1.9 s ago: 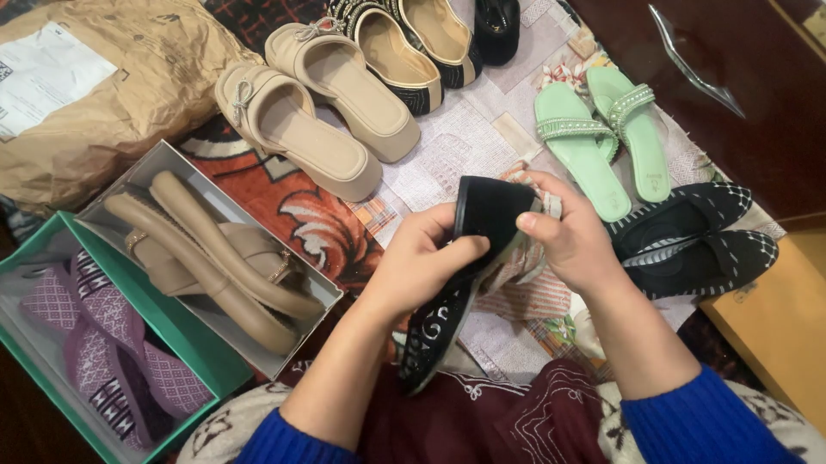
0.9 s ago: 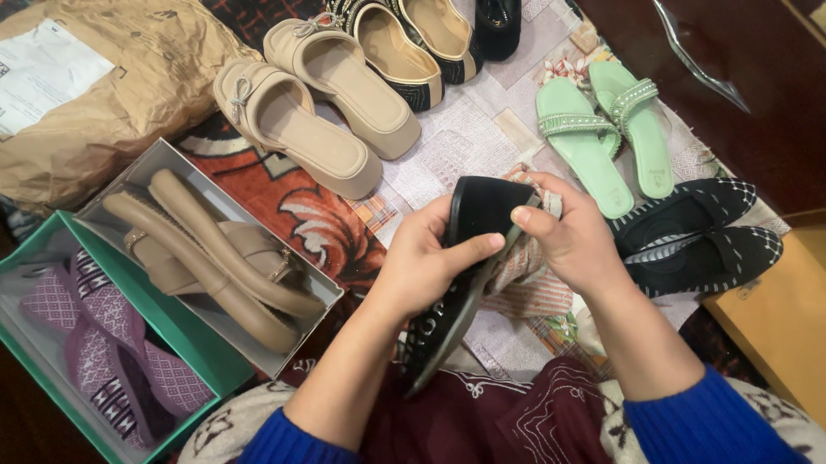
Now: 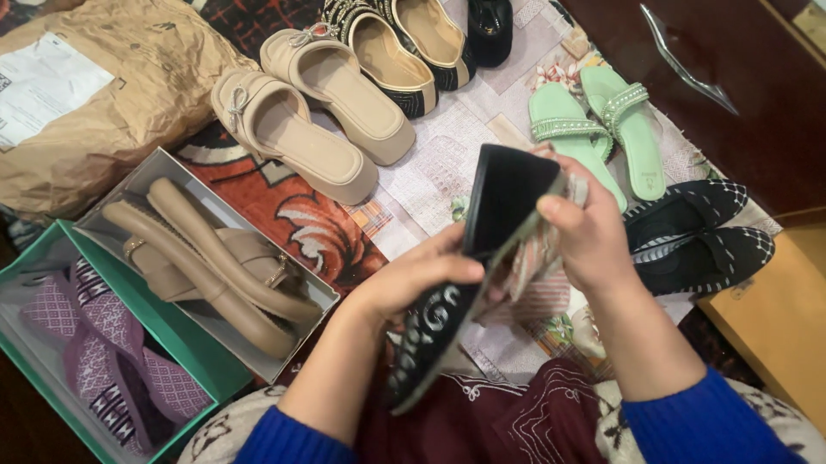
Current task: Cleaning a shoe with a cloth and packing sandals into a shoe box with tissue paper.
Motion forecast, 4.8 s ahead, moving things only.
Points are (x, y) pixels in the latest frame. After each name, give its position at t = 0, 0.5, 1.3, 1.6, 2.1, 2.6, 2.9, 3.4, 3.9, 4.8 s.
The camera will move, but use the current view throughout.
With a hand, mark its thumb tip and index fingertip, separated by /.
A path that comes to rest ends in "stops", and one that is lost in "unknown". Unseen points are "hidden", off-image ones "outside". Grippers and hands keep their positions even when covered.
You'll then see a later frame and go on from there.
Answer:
black shoe with swirl pattern: (462, 284) (458, 267) (455, 271) (454, 274) (462, 272) (465, 263) (462, 269) (455, 265) (461, 281) (454, 278)
pink striped cloth: (533, 251) (477, 238) (504, 233) (496, 214) (496, 217) (522, 206) (515, 227) (489, 217) (533, 205) (507, 220)
left hand: (492, 277)/(504, 232) (471, 247)/(469, 195) (493, 251)/(483, 209) (486, 251)/(467, 205) (489, 248)/(464, 202) (496, 263)/(462, 201) (502, 260)/(473, 201) (484, 241)/(443, 197) (504, 270)/(465, 216) (493, 261)/(457, 208)
right hand: (532, 200)/(530, 161) (472, 252)/(464, 239) (490, 217)/(488, 210) (486, 216)/(480, 212) (490, 222)/(483, 216) (514, 201)/(521, 193) (503, 207)/(502, 204) (476, 222)/(483, 213) (523, 188)/(535, 178) (473, 215)/(491, 216)

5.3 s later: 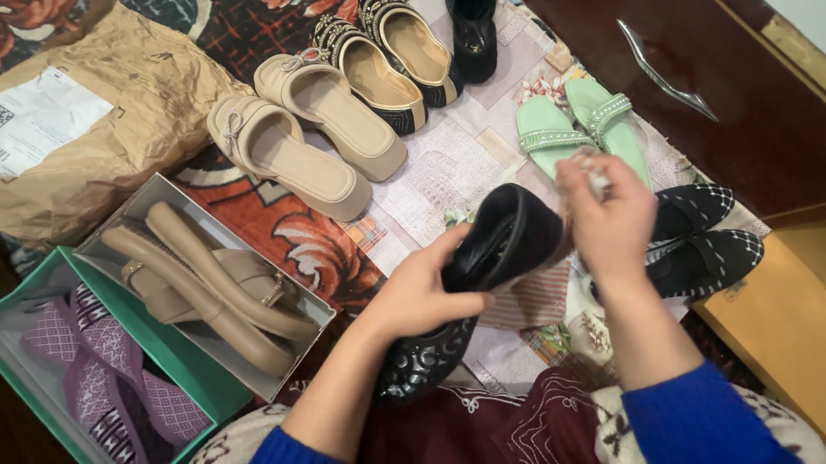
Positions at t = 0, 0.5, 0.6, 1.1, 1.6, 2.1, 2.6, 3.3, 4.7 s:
black shoe with swirl pattern: (465, 286) (462, 284) (465, 285) (469, 260) (461, 211) (482, 194) (475, 195) (481, 194) (495, 253)
pink striped cloth: (583, 187) (486, 226) (507, 210) (512, 276) (518, 230) (484, 241) (480, 253) (541, 212) (558, 268)
left hand: (495, 301)/(487, 227) (494, 283)/(478, 214) (505, 286)/(486, 219) (483, 295)/(482, 209) (425, 212)/(455, 207) (457, 277)/(477, 205) (470, 301)/(464, 207) (458, 279)/(459, 199) (507, 288)/(494, 242)
right hand: (558, 163)/(569, 169) (483, 239)/(485, 237) (505, 205)/(507, 207) (497, 255)/(504, 176) (421, 296)/(449, 274) (491, 237)/(473, 243) (490, 246)/(467, 245) (564, 187)/(563, 185) (569, 200)/(536, 158)

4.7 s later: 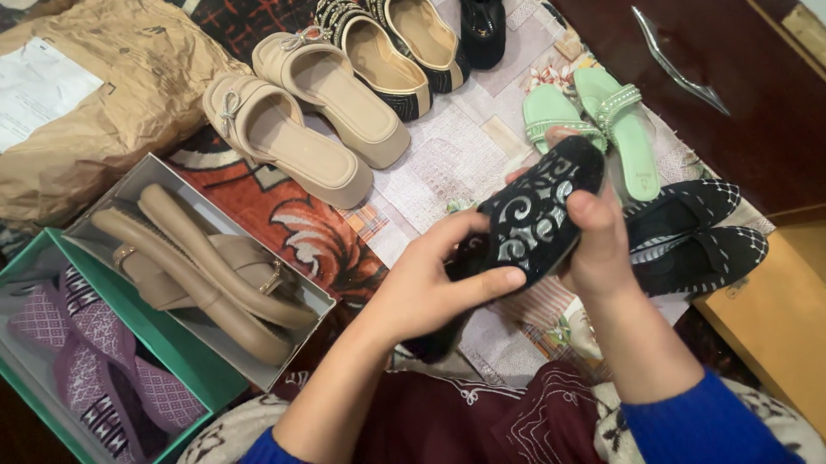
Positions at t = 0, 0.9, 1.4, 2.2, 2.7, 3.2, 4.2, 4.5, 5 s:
pink striped cloth: (568, 262) (546, 143) (557, 141) (557, 139) (573, 137) (567, 142) stops
left hand: (516, 281)/(503, 234) (528, 284)/(497, 251) (507, 272)/(475, 278) (492, 259)/(492, 255) (475, 258)/(481, 250) (477, 267)/(459, 270) (487, 262)/(461, 268) stops
right hand: (583, 191)/(548, 147) (562, 196)/(532, 169) (561, 205)/(549, 157) (567, 198)/(550, 147) (549, 216)/(561, 147) (540, 227)/(556, 152) (543, 230)/(555, 149) (541, 236)/(557, 152) (535, 235)/(555, 153)

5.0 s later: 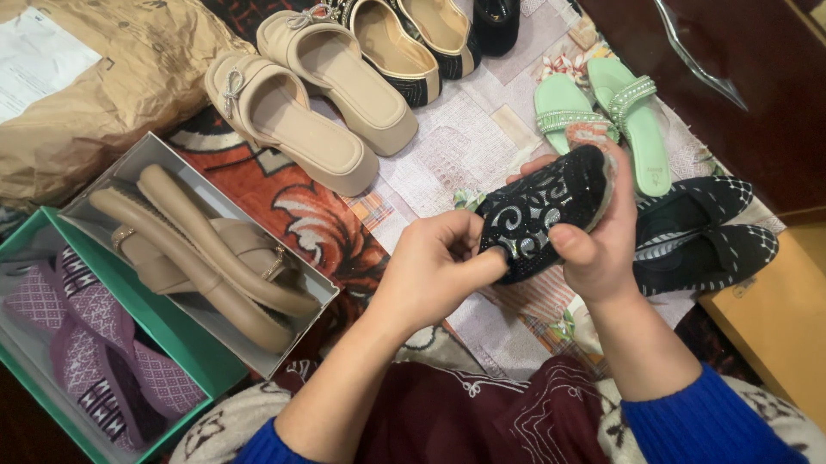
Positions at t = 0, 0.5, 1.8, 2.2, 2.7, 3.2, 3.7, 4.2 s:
black shoe with swirl pattern: (512, 232) (505, 229) (501, 229) (501, 229) (496, 228) (494, 229) (490, 227) (442, 185)
pink striped cloth: (587, 135) (588, 168) (583, 175) (583, 175) (579, 175) (574, 176) (562, 171) (536, 225)
left hand: (496, 259)/(474, 264) (497, 254)/(464, 261) (502, 251)/(480, 264) (503, 251)/(479, 263) (505, 246)/(479, 260) (500, 245)/(482, 260) (498, 236)/(496, 243) (487, 213)/(473, 213)
right hand: (553, 229)/(574, 143) (535, 238)/(570, 146) (526, 242)/(566, 148) (526, 242)/(565, 148) (532, 248)/(559, 151) (526, 250)/(556, 152) (525, 250)/(546, 161) (528, 208)/(547, 139)

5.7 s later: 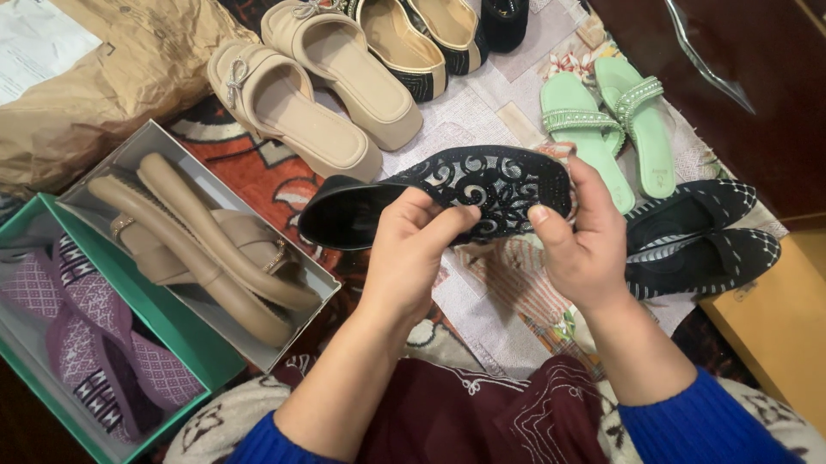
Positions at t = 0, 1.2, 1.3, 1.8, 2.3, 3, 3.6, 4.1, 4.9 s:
black shoe with swirl pattern: (441, 191) (441, 191) (440, 191) (439, 197) (437, 199) (434, 200) (434, 211) (431, 209) (437, 196)
pink striped cloth: (558, 155) (556, 174) (556, 175) (545, 197) (542, 198) (537, 198) (524, 203) (526, 202) (553, 187)
left hand: (472, 212)/(475, 194) (441, 192)/(448, 192) (445, 192)/(446, 193) (438, 198)/(442, 195) (442, 197)/(443, 195) (448, 195)/(443, 194) (439, 205)/(434, 199) (440, 204)/(436, 203) (466, 196)/(474, 194)
right hand: (540, 201)/(552, 156) (532, 219)/(553, 176) (532, 220)/(553, 178) (522, 231)/(547, 194) (514, 235)/(542, 199) (507, 236)/(535, 199) (496, 245)/(521, 211) (497, 241)/(522, 207) (534, 230)/(551, 190)

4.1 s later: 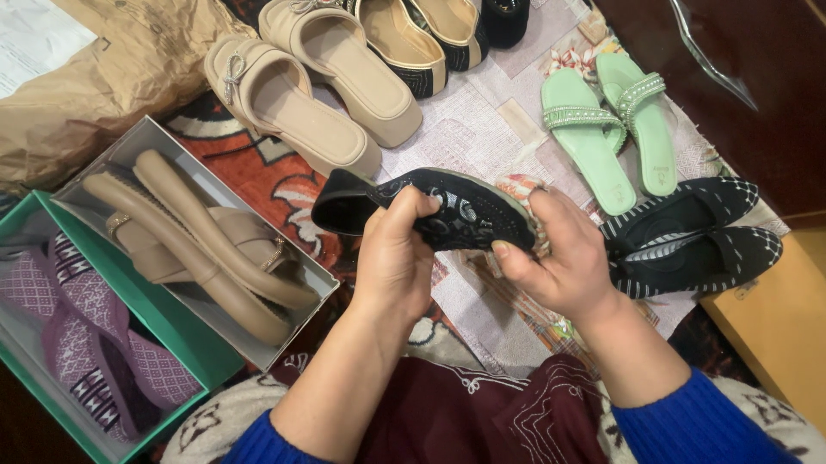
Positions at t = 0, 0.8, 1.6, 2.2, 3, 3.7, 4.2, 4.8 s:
black shoe with swirl pattern: (430, 206) (436, 193) (435, 210) (440, 221) (445, 224) (440, 223) (457, 193) (450, 212)
pink striped cloth: (527, 200) (553, 184) (560, 156) (554, 150) (538, 245) (539, 235) (573, 199) (588, 179)
left hand: (440, 202)/(435, 200) (465, 193)/(474, 192) (464, 177)/(474, 199) (442, 146)/(513, 195) (437, 158)/(530, 205) (467, 130)/(504, 198) (464, 192)/(477, 210) (480, 222)/(488, 242)
right hand: (497, 239)/(522, 205) (534, 227)/(552, 187) (544, 204)/(552, 158) (544, 202)/(544, 157) (541, 203)/(538, 157) (545, 193)/(537, 156) (604, 174)/(595, 130) (597, 158)/(595, 147)

